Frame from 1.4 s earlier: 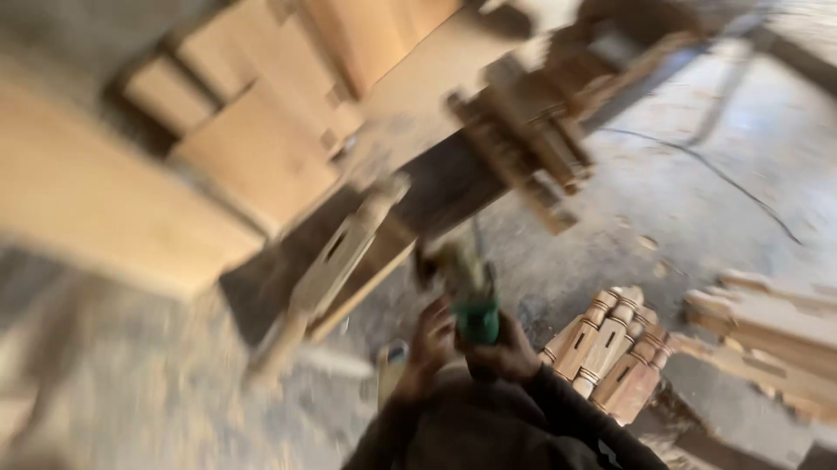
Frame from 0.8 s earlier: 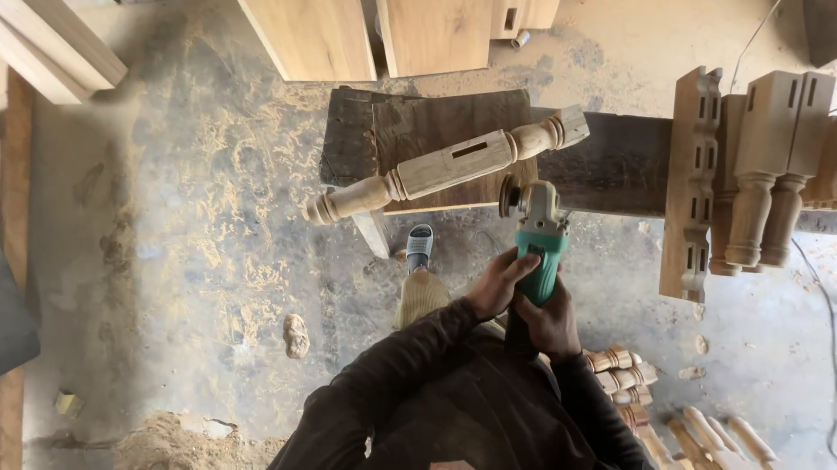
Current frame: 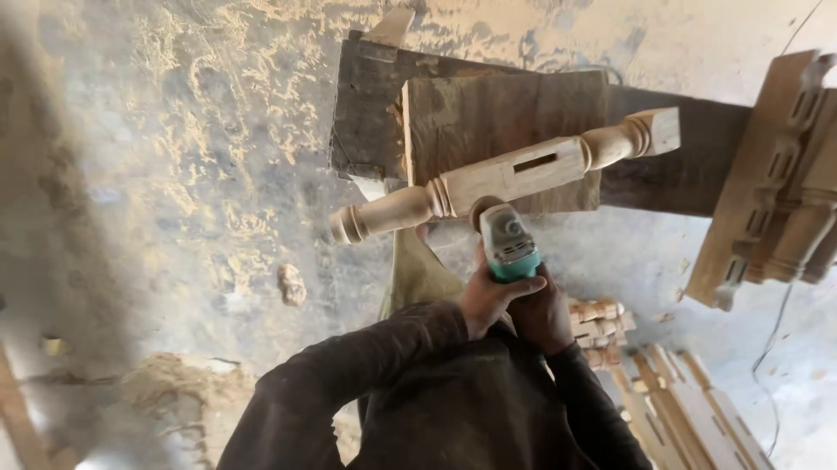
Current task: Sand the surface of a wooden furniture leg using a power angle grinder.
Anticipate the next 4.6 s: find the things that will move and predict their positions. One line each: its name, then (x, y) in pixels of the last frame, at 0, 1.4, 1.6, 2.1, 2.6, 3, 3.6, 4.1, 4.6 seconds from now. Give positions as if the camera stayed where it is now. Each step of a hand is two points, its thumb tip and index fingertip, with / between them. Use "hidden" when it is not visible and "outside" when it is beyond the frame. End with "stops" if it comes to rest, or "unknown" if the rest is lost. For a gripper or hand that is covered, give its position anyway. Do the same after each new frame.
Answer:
green angle grinder: (515, 266) (598, 224) (581, 232) (520, 250) (541, 234) (597, 210) (572, 213) (517, 220) (524, 222)
left hand: (538, 273)/(523, 244) (616, 245)/(592, 234) (602, 253)/(582, 238) (541, 265)/(534, 247) (562, 254)/(552, 244) (619, 231)/(592, 223) (591, 234)/(572, 225) (537, 236)/(527, 230) (545, 236)/(537, 231)
right hand: (507, 278)/(523, 256) (574, 243)/(596, 234) (566, 249)/(583, 232) (512, 269)/(527, 242) (532, 255)/(545, 232) (582, 233)/(596, 218) (558, 235)/(574, 221) (513, 242)/(523, 217) (518, 246)/(530, 219)

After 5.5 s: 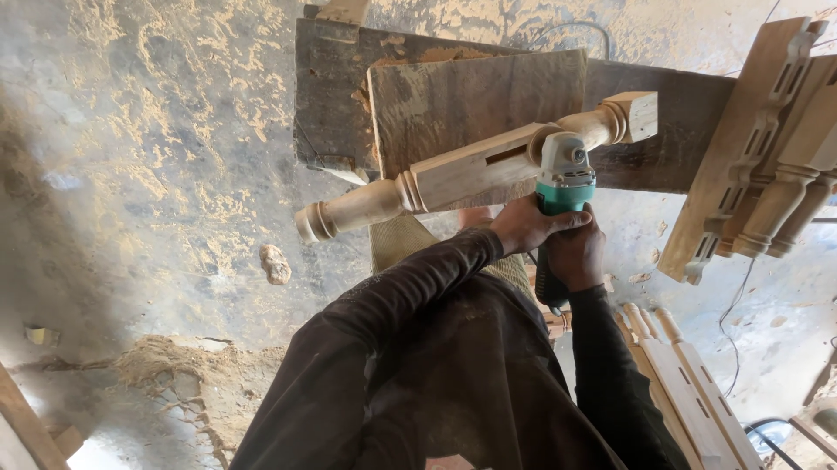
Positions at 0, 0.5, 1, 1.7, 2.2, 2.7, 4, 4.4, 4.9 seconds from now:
green angle grinder: (565, 196) (494, 232) (545, 221) (528, 231) (475, 244) (560, 218) (521, 200) (477, 217) (569, 192)
left hand: (582, 221)/(561, 210) (520, 247)/(499, 216) (568, 241)/(548, 231) (550, 252)/(535, 239) (498, 261)/(494, 245) (572, 248)/(548, 229) (354, 223)/(343, 191) stops
right hand: (545, 222)/(562, 209) (490, 252)/(509, 231) (534, 241)/(549, 223) (517, 252)/(534, 231) (469, 270)/(488, 246) (541, 239)/(562, 224) (503, 217)/(528, 197) (465, 241)/(490, 213) (540, 212)/(560, 199)

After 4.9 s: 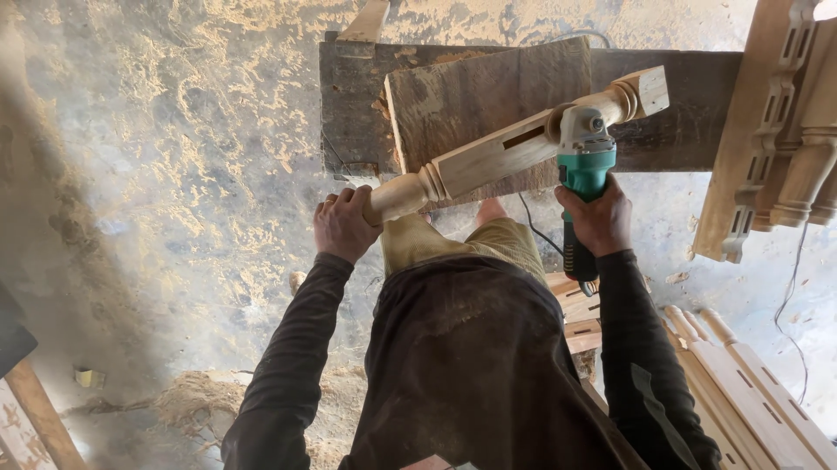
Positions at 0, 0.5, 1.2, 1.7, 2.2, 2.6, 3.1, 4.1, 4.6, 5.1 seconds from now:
green angle grinder: (585, 171) (503, 223) (594, 196) (565, 211) (509, 233) (516, 230) (615, 198) (669, 159) (679, 137) (686, 127)
left hand: (380, 219)/(369, 192) (379, 217)/(370, 192) (378, 217)/(368, 188) (378, 218)/(368, 189) (379, 218)/(369, 188) (380, 215)/(373, 186) (378, 221)/(370, 185) (501, 172)/(490, 116) (498, 176)/(494, 119) (498, 179)/(495, 119)
right hand: (558, 193)/(577, 181) (495, 241)/(518, 220) (571, 214)/(590, 205) (543, 227)/(568, 217) (496, 250)/(521, 233) (501, 248)/(525, 229) (593, 217)/(616, 207) (653, 161)/(664, 158) (666, 139)/(669, 143) (671, 131)/(670, 136)

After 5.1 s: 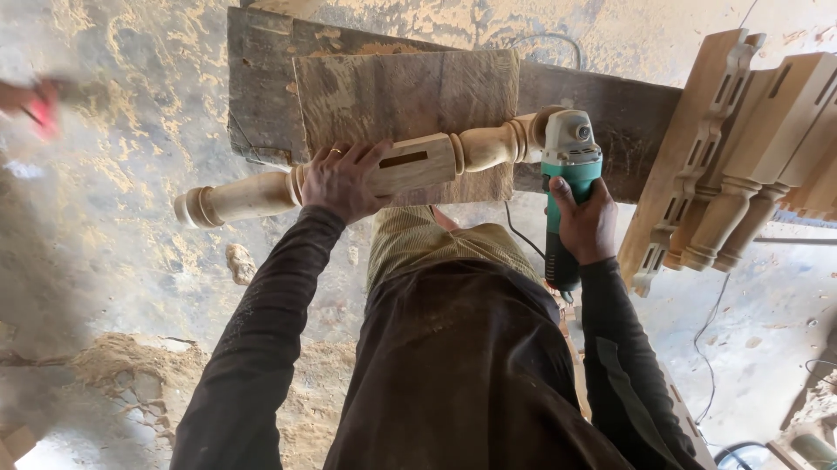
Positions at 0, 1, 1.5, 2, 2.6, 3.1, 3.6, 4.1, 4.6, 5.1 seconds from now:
green angle grinder: (572, 178) (577, 167) (567, 189) (568, 210) (580, 207) (577, 194) (617, 184) (586, 225) (569, 229) (566, 229)
turned wooden furniture leg: (378, 171) (378, 167) (375, 167) (375, 165) (372, 165) (372, 166) (374, 148) (370, 174) (366, 172) (365, 170)
left hand: (390, 203)/(387, 142) (390, 201)/(385, 139) (389, 198)/(384, 140) (391, 197)/(384, 136) (390, 195)/(383, 134) (390, 195)/(384, 136) (374, 175)/(380, 135) (397, 190)/(370, 155) (388, 161)/(357, 155) (386, 159)/(355, 154)
right hand: (551, 182)/(562, 183) (559, 169)/(570, 172) (551, 192)/(562, 192) (553, 210)/(562, 208) (568, 207)/(571, 206) (559, 197)/(572, 197) (601, 186)/(604, 193) (578, 228)/(578, 225) (553, 233)/(565, 225) (551, 233)/(563, 223)

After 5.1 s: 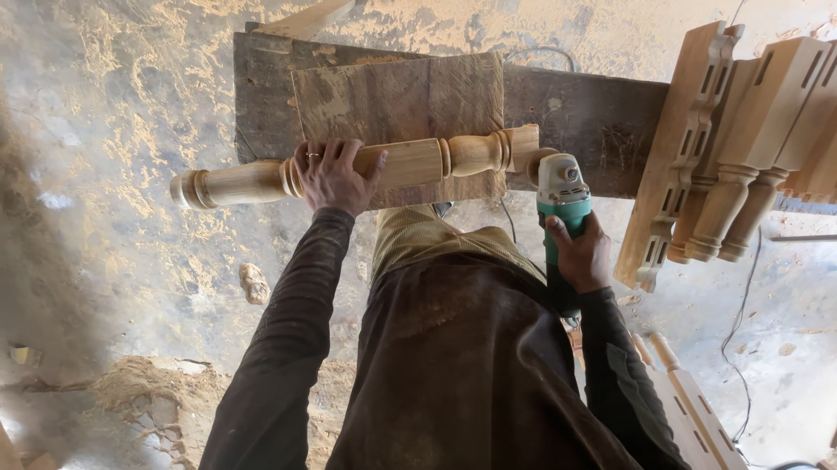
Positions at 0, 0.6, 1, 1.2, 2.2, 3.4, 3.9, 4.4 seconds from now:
green angle grinder: (564, 215) (558, 200) (547, 185) (553, 177) (547, 191) (569, 175) (566, 190) (552, 221)
left hand: (386, 155)/(357, 153) (383, 153)/(356, 150) (384, 153)/(355, 151) (384, 154)/(355, 150) (384, 151)/(356, 148) (385, 147)/(357, 145) (387, 145)/(358, 145) (348, 172)/(317, 135)
right hand: (548, 218)/(561, 210) (541, 203)/(557, 197) (529, 189)/(549, 183) (536, 181)/(551, 180) (530, 194)/(548, 191) (551, 177)/(565, 182) (550, 192)/(560, 195) (534, 222)/(546, 222)

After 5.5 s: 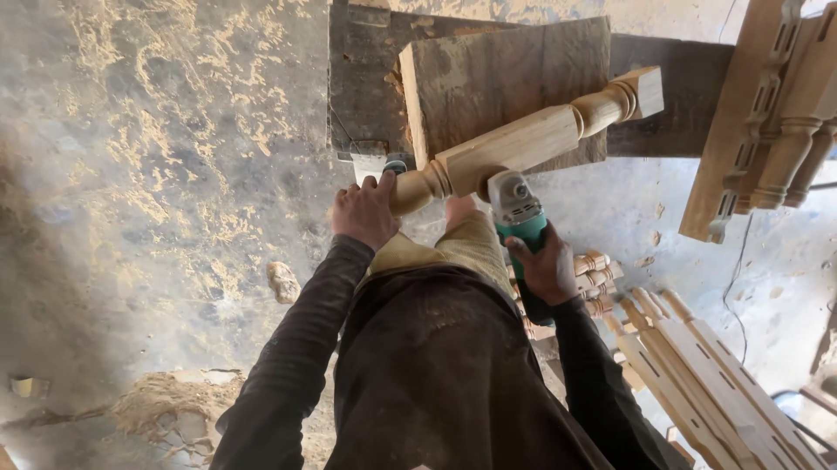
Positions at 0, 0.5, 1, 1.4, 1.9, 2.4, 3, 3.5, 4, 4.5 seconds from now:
green angle grinder: (522, 232) (501, 237) (553, 219) (588, 201) (524, 231) (554, 215) (536, 201) (516, 196) (565, 175) (576, 164)
right hand: (509, 236)/(528, 220) (487, 246)/(506, 223) (537, 222)/(553, 209) (576, 200)/(577, 207) (511, 239)/(529, 221) (537, 223)/(551, 206) (523, 210)/(540, 196) (500, 210)/(517, 189) (550, 182)/(559, 174) (568, 164)/(569, 169)

